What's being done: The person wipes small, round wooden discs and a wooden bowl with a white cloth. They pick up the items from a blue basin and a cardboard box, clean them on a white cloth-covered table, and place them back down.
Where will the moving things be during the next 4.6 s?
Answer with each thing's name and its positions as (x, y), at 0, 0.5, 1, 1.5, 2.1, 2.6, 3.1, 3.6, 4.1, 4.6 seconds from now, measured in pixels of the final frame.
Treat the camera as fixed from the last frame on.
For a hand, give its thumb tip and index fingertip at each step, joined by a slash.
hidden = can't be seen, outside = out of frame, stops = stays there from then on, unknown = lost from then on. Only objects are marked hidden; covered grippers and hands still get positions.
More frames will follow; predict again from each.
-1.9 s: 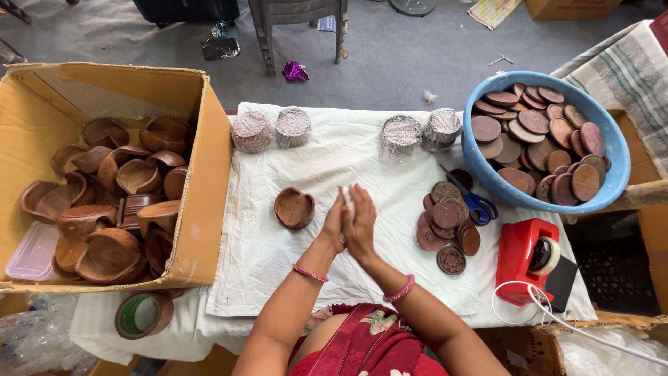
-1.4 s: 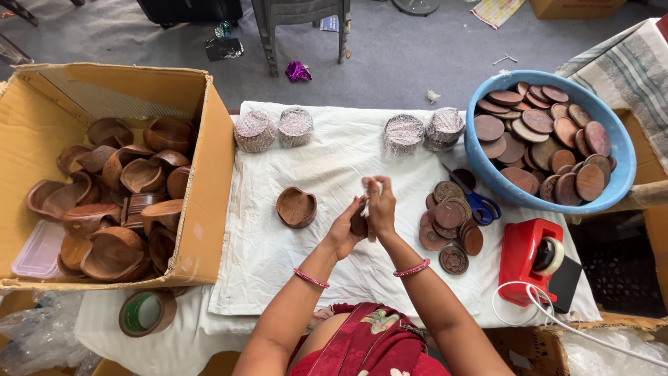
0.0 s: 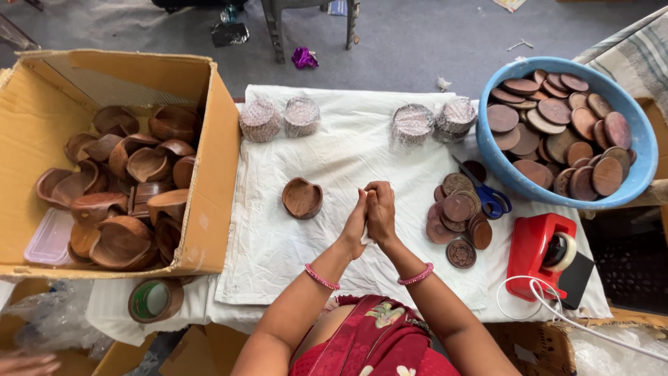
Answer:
white cloth: (366, 236) (397, 218) (472, 226) (464, 242) (462, 229) (456, 226) (450, 215) (360, 217) (385, 214) (389, 210)
dark carved wooden disc: hidden (327, 194) (304, 195) (316, 193) stops
plain reddish wooden disc: hidden hidden hidden (432, 202) (385, 199) stops
wooden bowl-shaped holder: (302, 197) (302, 197) (303, 197) (317, 195) stops
left hand: (359, 191)/(380, 193) (331, 191)/(323, 183) (289, 190)/(284, 181) (304, 191)/(285, 180) (269, 231)/(248, 212) (267, 239)/(246, 221) (253, 245)/(239, 235) (340, 193)/(360, 199) (348, 193)/(371, 191) (344, 192)/(368, 193)
right hand: (372, 189)/(366, 185) (403, 178)/(409, 183) (499, 188)/(502, 198) (440, 221)/(448, 207) (425, 210)/(446, 186) (437, 214)/(460, 190) (450, 199)/(459, 182) (351, 208)/(352, 190) (359, 200)/(363, 181) (357, 193)/(358, 185)

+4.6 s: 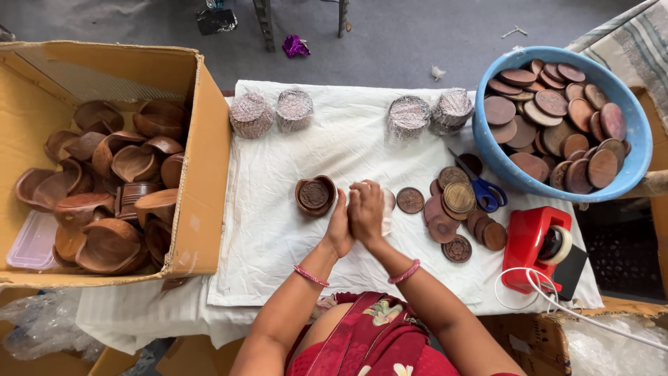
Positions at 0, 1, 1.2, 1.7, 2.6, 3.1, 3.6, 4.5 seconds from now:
white cloth: (386, 209) (354, 190) (358, 190) (374, 184) (345, 196) (349, 194) (358, 194) (354, 215)
brown wooden disc: hidden hidden hidden (350, 204) (322, 188) (340, 204) (342, 213) (345, 201)
left hand: (339, 192)/(364, 192) (319, 187)/(352, 177) (316, 180)/(349, 173) (350, 198)/(349, 187) (316, 183)/(336, 172) (324, 182)/(351, 177) (336, 183)/(341, 201) (330, 177)/(331, 193)
right hand: (353, 192)/(354, 184) (352, 186)/(354, 164) (341, 197)/(342, 175) (379, 164)/(375, 164) (328, 225)/(323, 201) (335, 203)/(343, 175) (352, 191)/(350, 185) (358, 198)/(355, 196)

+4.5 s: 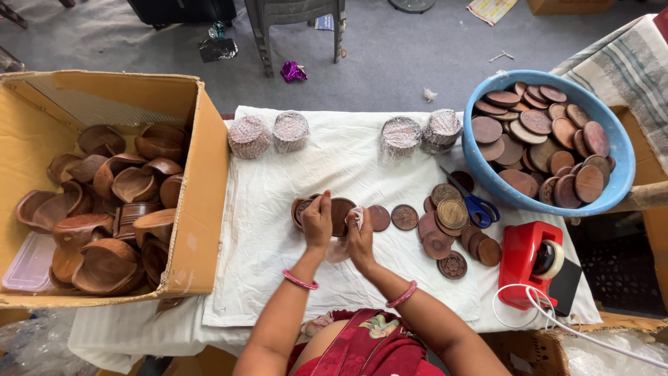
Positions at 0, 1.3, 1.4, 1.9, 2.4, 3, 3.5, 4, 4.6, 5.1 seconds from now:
white cloth: (350, 230) (364, 213) (368, 213) (364, 217) (356, 216) (363, 207) (348, 218) (368, 226) (366, 238) (370, 228)
dark carved wooden disc: (303, 211) (303, 211) (303, 211) (303, 211) (303, 211) (303, 211) (303, 211) (314, 208) (314, 208) (349, 220)
brown wooden disc: (340, 216) (346, 221) (349, 214) (347, 223) (342, 213) (336, 223) (330, 232) (352, 222) (360, 219) (362, 211)
left hand: (326, 192)/(326, 208) (354, 211)/(354, 205) (351, 204)/(352, 206) (353, 208)/(353, 211) (333, 200)/(335, 184) (315, 198)/(343, 191) (333, 199)/(342, 201) (319, 216)/(315, 197) (322, 206)/(317, 199) (354, 215)/(361, 212)
right hand: (353, 213)/(350, 211) (363, 209)/(357, 204) (364, 204)/(356, 201) (360, 207)/(352, 206) (349, 213)/(352, 194) (337, 221)/(340, 195) (338, 240)/(336, 214) (355, 221)/(363, 221) (366, 222)/(366, 214) (372, 228)/(368, 213)

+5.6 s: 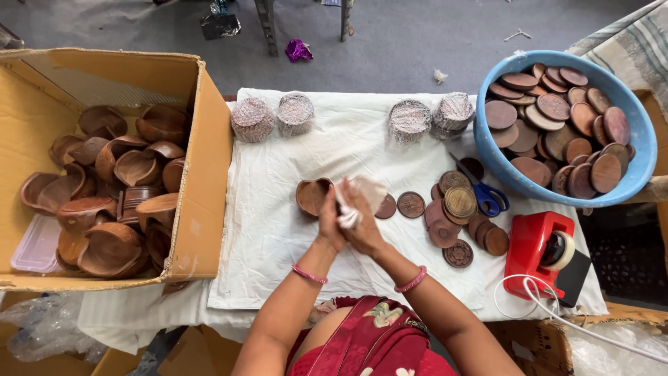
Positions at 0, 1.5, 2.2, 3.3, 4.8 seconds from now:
white cloth: (357, 201) (404, 208) (365, 211) (367, 205) (371, 203)
left hand: (329, 187)/(349, 179) (367, 204)/(368, 207) (339, 200)/(357, 202) stops
right hand: (339, 217)/(340, 186) (404, 213)/(409, 198) (358, 245)/(350, 229) (351, 227)/(348, 214) (354, 221)/(351, 204)

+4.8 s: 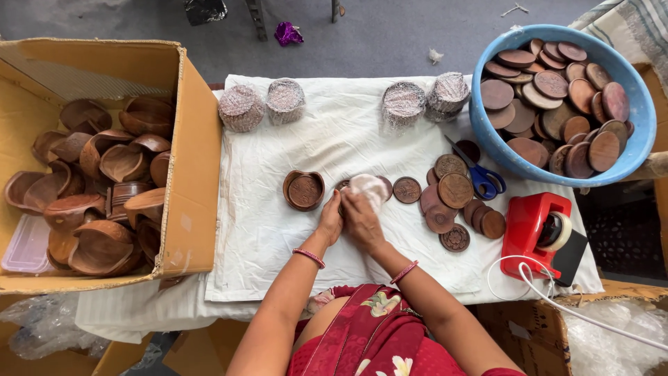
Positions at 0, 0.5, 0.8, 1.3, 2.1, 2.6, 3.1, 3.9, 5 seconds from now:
white cloth: (366, 191) (361, 193) (362, 193) (359, 193) (357, 197) (364, 187) (364, 171) (361, 199) (371, 183)
left hand: (335, 191)/(348, 189) (334, 190)/(351, 191) (327, 188)/(349, 190) (325, 189)/(347, 188) (323, 189)/(347, 187) (323, 180)/(351, 179) (318, 173)/(354, 168) (343, 178)/(343, 169) (326, 175)/(346, 163)
right hand: (350, 210)/(346, 193) (351, 215)/(343, 198) (349, 215)/(341, 196) (347, 214)/(340, 197) (347, 220)/(342, 204) (350, 207)/(346, 190) (349, 193)/(348, 174) (356, 181)/(357, 173) (340, 195)/(339, 169)

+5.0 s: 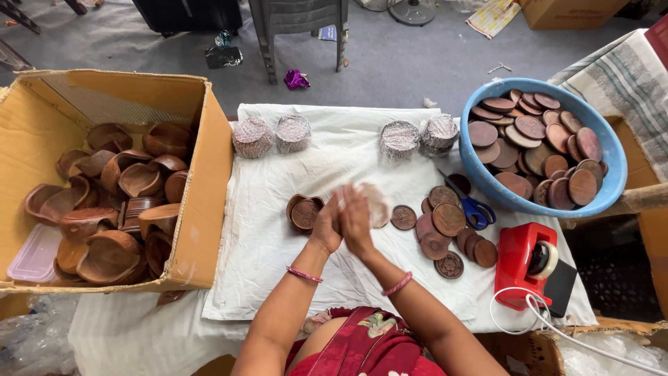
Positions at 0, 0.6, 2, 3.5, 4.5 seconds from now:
white cloth: (371, 205) (372, 211) (461, 248) (368, 221) (359, 215)
yellowish carved wooden disc: hidden (339, 219) (306, 211) stops
left hand: (328, 194)/(347, 186) (319, 192)/(343, 189) (349, 214)/(343, 190) (344, 200)/(366, 201) (332, 194)/(350, 187)
right hand: (341, 214)/(341, 190) (339, 217)/(341, 194) (429, 242)/(451, 229) (356, 232)/(359, 210) (350, 225)/(348, 209)

